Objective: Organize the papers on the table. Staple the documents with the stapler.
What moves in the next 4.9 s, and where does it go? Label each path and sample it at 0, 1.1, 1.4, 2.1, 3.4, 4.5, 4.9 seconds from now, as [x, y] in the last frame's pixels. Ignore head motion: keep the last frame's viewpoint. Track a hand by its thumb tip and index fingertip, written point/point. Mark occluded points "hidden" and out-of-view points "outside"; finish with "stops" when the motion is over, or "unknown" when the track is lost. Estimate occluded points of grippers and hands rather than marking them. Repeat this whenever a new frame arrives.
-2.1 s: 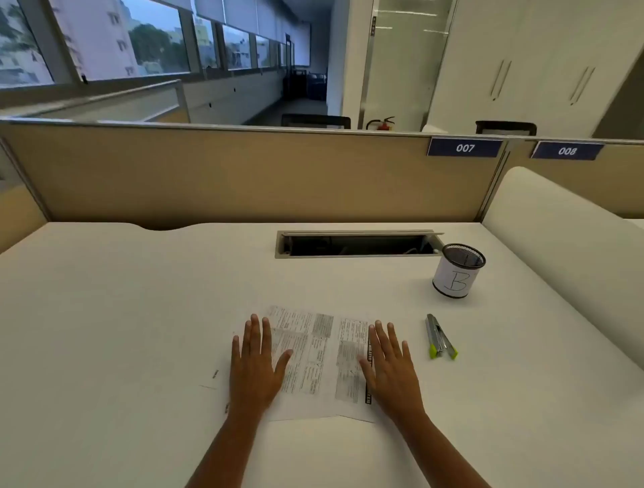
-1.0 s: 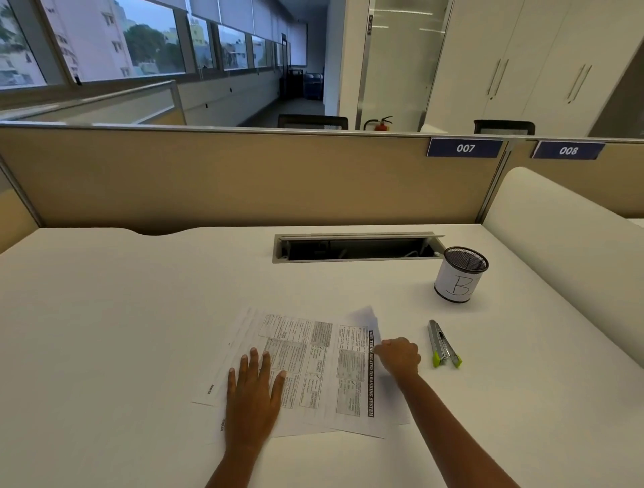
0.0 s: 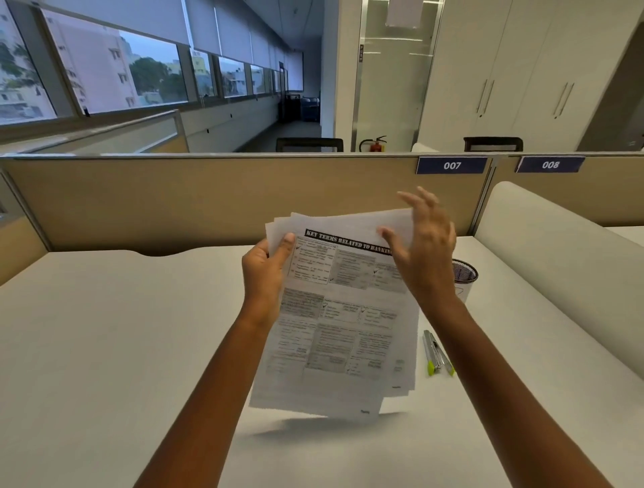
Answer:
stack of printed papers: [337, 314] [295, 296] [304, 307] [319, 321] [319, 335] [334, 335] [332, 344]
silver stapler with green tips: [436, 354] [436, 354] [436, 354] [429, 342] [337, 322] [332, 322] [339, 323]
left hand: [291, 231]/[299, 236] [272, 249]/[275, 253] [272, 259]/[273, 262] [281, 275]/[285, 279] [297, 286]/[305, 287] [308, 294]/[305, 293] [308, 295]/[305, 296]
right hand: [382, 226]/[399, 194] [333, 328]/[327, 317] [346, 357]/[346, 332] [425, 350]/[433, 329] [325, 302]/[309, 318] [319, 296]/[313, 315] [328, 297]/[327, 314]

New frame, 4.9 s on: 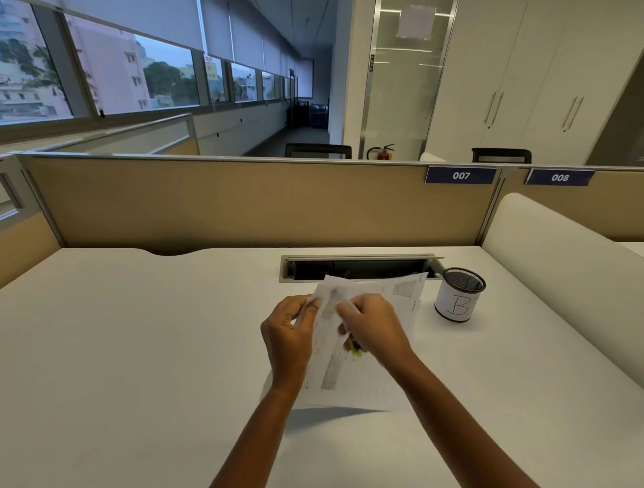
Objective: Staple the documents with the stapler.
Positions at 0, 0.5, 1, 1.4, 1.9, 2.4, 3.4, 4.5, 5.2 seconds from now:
stack of printed papers: [342, 347] [346, 349] [349, 361] [349, 385] [355, 375] [358, 384] [341, 358] [320, 311] [278, 306]
silver stapler with green tips: [350, 327] [341, 327] [340, 325] [372, 283] [350, 331] [349, 323] [342, 334] [346, 341] [349, 322]
left hand: [320, 298]/[316, 299] [307, 296]/[316, 301] [309, 298]/[318, 309] [306, 319]/[309, 331] [310, 306]/[323, 316] [315, 306]/[327, 317] [299, 309]/[307, 307] [314, 320]/[318, 317] [321, 304]/[320, 303]
right hand: [339, 301]/[338, 318] [326, 310]/[324, 327] [325, 306]/[326, 320] [357, 269]/[356, 282] [329, 317]/[331, 323] [328, 311]/[330, 316] [315, 326]/[326, 313] [324, 330]/[330, 316] [332, 303]/[337, 307]

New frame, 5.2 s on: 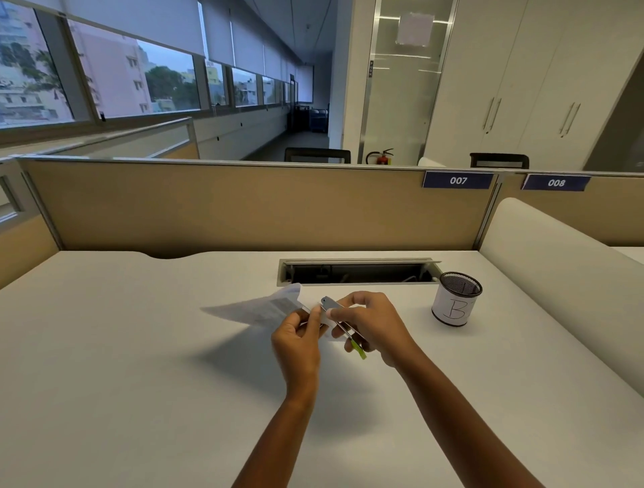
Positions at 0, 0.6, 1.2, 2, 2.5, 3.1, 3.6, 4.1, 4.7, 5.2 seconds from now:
stack of printed papers: [274, 310] [260, 308] [255, 318] [246, 322] [247, 322] [248, 321] [274, 321] [338, 315] [338, 336] [343, 338]
silver stapler with green tips: [343, 326] [337, 326] [340, 326] [337, 322] [334, 321] [348, 320] [364, 281] [383, 239] [350, 282] [351, 277]
left hand: [316, 308]/[316, 307] [314, 306]/[310, 305] [317, 306]/[312, 305] [315, 303]/[312, 304] [313, 301]/[312, 303] [313, 291]/[311, 293] [330, 266]/[334, 275] [353, 250]/[346, 251] [312, 254]/[315, 258] [319, 260]/[322, 258]
right hand: [327, 307]/[333, 311] [325, 304]/[319, 317] [325, 304]/[329, 306] [329, 303]/[317, 313] [330, 304]/[313, 308] [344, 299]/[329, 306] [347, 285]/[359, 269] [360, 254]/[366, 230] [330, 283]/[338, 260] [334, 275]/[338, 254]

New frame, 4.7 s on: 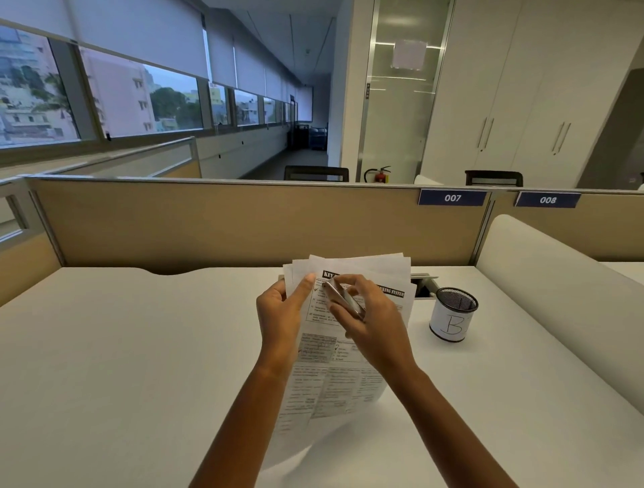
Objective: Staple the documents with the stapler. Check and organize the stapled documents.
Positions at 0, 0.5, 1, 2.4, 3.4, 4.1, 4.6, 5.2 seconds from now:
stack of printed papers: [334, 352] [339, 354] [332, 355] [332, 350] [348, 358] [343, 362] stops
silver stapler with green tips: [345, 299] [346, 294] [421, 365] [443, 405] stops
left hand: [309, 272]/[312, 275] [316, 277]/[319, 275] [290, 285]/[293, 291] [293, 277]/[296, 286] [321, 277]/[324, 282] [320, 283]/[320, 289] [326, 292]/[329, 295] [320, 290]/[321, 294]
right hand: [327, 299]/[334, 277] [330, 292]/[334, 272] [411, 355]/[416, 359] [399, 269]/[393, 258] [324, 288]/[334, 285] [329, 283]/[330, 286] [327, 293]/[334, 293] [338, 285]/[342, 285]

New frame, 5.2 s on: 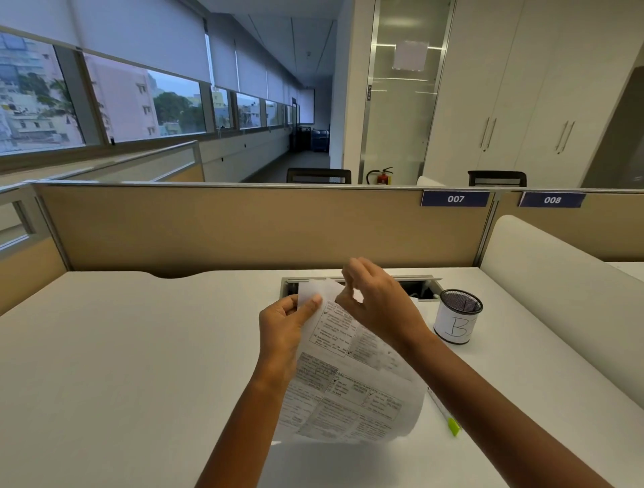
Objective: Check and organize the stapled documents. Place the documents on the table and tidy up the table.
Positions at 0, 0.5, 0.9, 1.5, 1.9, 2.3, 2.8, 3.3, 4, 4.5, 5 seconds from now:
stack of printed papers: [350, 367] [345, 357] [348, 310] [336, 375] [321, 391] [324, 399] [330, 397] [330, 397] [330, 397] [337, 404] [336, 376]
left hand: [323, 293]/[325, 297] [314, 288]/[318, 292] [296, 249]/[303, 245] [281, 303]/[284, 314] [279, 318]/[282, 328] [296, 355]/[264, 340] [310, 368]/[298, 385] [312, 371]/[299, 394] [296, 381]/[274, 383] [293, 379]/[287, 387] [306, 359]/[300, 345]
right hand: [341, 288]/[346, 288] [383, 282]/[386, 282] [423, 271]/[417, 277] [386, 334]/[387, 341] [370, 372]/[370, 367] [364, 391]/[365, 391] [455, 307]/[450, 312] [475, 294]/[469, 298] [366, 367]/[384, 378] [355, 393]/[384, 371] [365, 365]/[378, 358]

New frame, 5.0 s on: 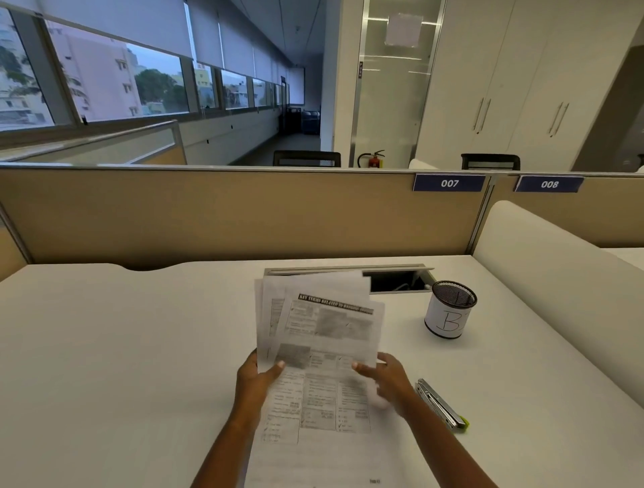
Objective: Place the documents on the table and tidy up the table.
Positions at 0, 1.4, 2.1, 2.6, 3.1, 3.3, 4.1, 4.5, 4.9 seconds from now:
stack of printed papers: [320, 377] [312, 332] [314, 344] [314, 349] [321, 346] [327, 346] [332, 360] [324, 367] [332, 366]
silver stapler with green tips: [442, 405] [442, 405] [405, 384] [392, 362] [394, 276] [382, 234] [348, 241] [344, 244] [339, 250]
left hand: [285, 363]/[279, 347] [274, 300]/[276, 296] [283, 294]/[289, 294] [287, 299]/[292, 300] [297, 295]/[300, 294] [310, 294]/[314, 288] [326, 301]/[323, 285] [340, 274]/[326, 255] [335, 277]/[320, 248]
right hand: [350, 367]/[365, 357] [375, 372]/[370, 357] [392, 361]/[395, 370] [399, 332]/[384, 336] [412, 281]/[389, 257] [383, 242]/[380, 211] [334, 248]/[345, 228] [330, 248]/[342, 232] [323, 254]/[335, 232]

